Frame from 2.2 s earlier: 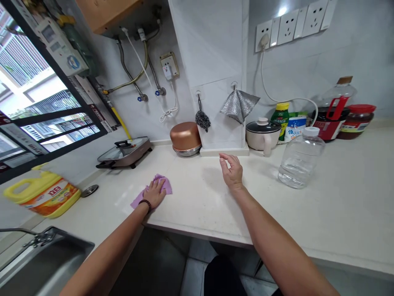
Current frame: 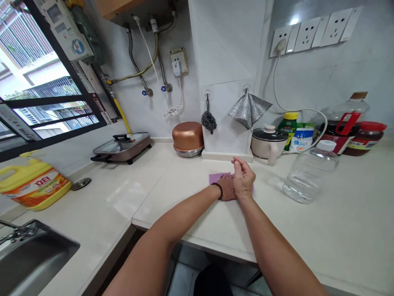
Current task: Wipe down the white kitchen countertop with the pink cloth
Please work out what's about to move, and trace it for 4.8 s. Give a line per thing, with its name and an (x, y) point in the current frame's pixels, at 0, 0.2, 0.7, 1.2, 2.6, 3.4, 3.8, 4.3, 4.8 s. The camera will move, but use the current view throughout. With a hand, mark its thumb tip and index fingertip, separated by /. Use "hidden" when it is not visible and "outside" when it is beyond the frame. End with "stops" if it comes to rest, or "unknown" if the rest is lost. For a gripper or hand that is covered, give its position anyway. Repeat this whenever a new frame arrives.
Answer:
pink cloth: (227, 181) (206, 172) (156, 167) (120, 189) (217, 196) (251, 178) (263, 171) (258, 200) (356, 229)
left hand: (243, 196)/(248, 184) (215, 178)/(219, 169) (168, 164)/(166, 160) (133, 182)/(130, 177) (195, 163)/(200, 160) (203, 167)/(208, 167) (206, 168)/(209, 168) (205, 169)/(208, 169) (206, 169)/(210, 172)
right hand: (237, 162)/(233, 159) (234, 163)/(231, 159) (230, 164)/(227, 162) (228, 165)/(225, 161) (224, 167)/(227, 162) (241, 176)/(241, 171) (254, 167)/(251, 165) (247, 199)/(246, 187) (330, 221)/(325, 206)

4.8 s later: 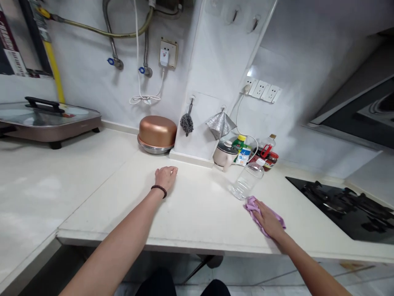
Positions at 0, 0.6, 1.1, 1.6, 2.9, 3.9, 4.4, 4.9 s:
pink cloth: (263, 216) (248, 205) (242, 188) (267, 187) (286, 203) (332, 232) (303, 201) (271, 185)
right hand: (253, 212)/(250, 203) (240, 202)/(237, 193) (232, 183)/(229, 177) (257, 180)/(259, 178) (276, 195)/(275, 193) (318, 223)/(313, 219) (292, 191)/(291, 191) (264, 179)/(263, 177)

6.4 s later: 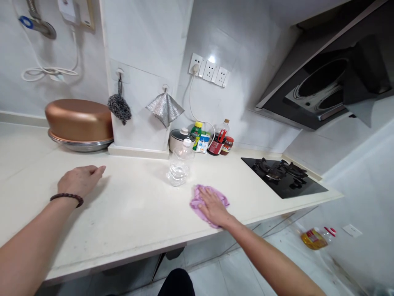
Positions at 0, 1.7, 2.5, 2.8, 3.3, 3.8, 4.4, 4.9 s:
pink cloth: (209, 205) (220, 165) (217, 197) (245, 195) (209, 202) (228, 176) (205, 170) (220, 196)
right hand: (199, 205)/(198, 192) (212, 162)/(212, 159) (209, 197)/(205, 189) (236, 190)/(235, 186) (200, 202)/(198, 191) (219, 170)/(219, 167) (194, 167)/(196, 163) (213, 195)/(211, 186)

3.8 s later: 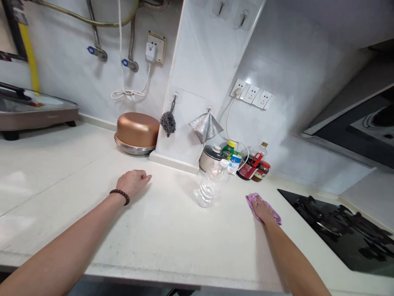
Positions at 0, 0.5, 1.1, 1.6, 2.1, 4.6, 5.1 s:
pink cloth: (262, 209) (234, 194) (253, 234) (265, 229) (263, 229) (263, 229) hidden
clear plastic water bottle: (213, 184) (213, 184) (213, 184) (213, 184) (211, 184) (349, 253) (349, 253)
right hand: (250, 199)/(250, 195) (221, 188)/(223, 183) (243, 229)/(239, 216) (252, 219)/(251, 212) (205, 188)/(225, 179) (291, 243)/(294, 231) unknown

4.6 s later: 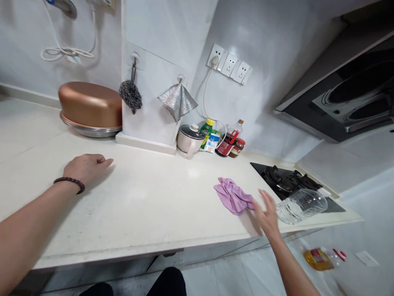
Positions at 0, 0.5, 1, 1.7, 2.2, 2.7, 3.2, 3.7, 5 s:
pink cloth: (234, 197) hidden hidden (200, 204) (216, 173) (200, 159) (189, 170) (178, 159) (140, 152)
left hand: (110, 161)/(103, 170) (110, 161)/(100, 172) (117, 161)/(106, 171) (111, 163)/(104, 172) (115, 160)/(107, 169) (115, 163)/(109, 171) (118, 162)/(112, 170) (115, 162)/(113, 169) (114, 160)/(115, 166)

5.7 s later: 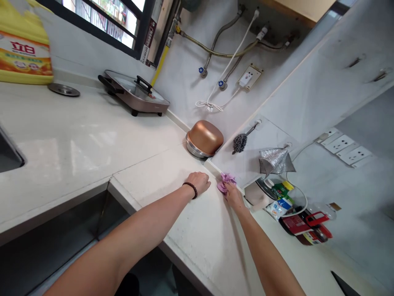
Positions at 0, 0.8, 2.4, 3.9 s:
pink cloth: (227, 183) (234, 183) (203, 169) hidden
right hand: (228, 191)/(222, 182) (231, 191)/(227, 180) (199, 179)/(200, 171) unknown

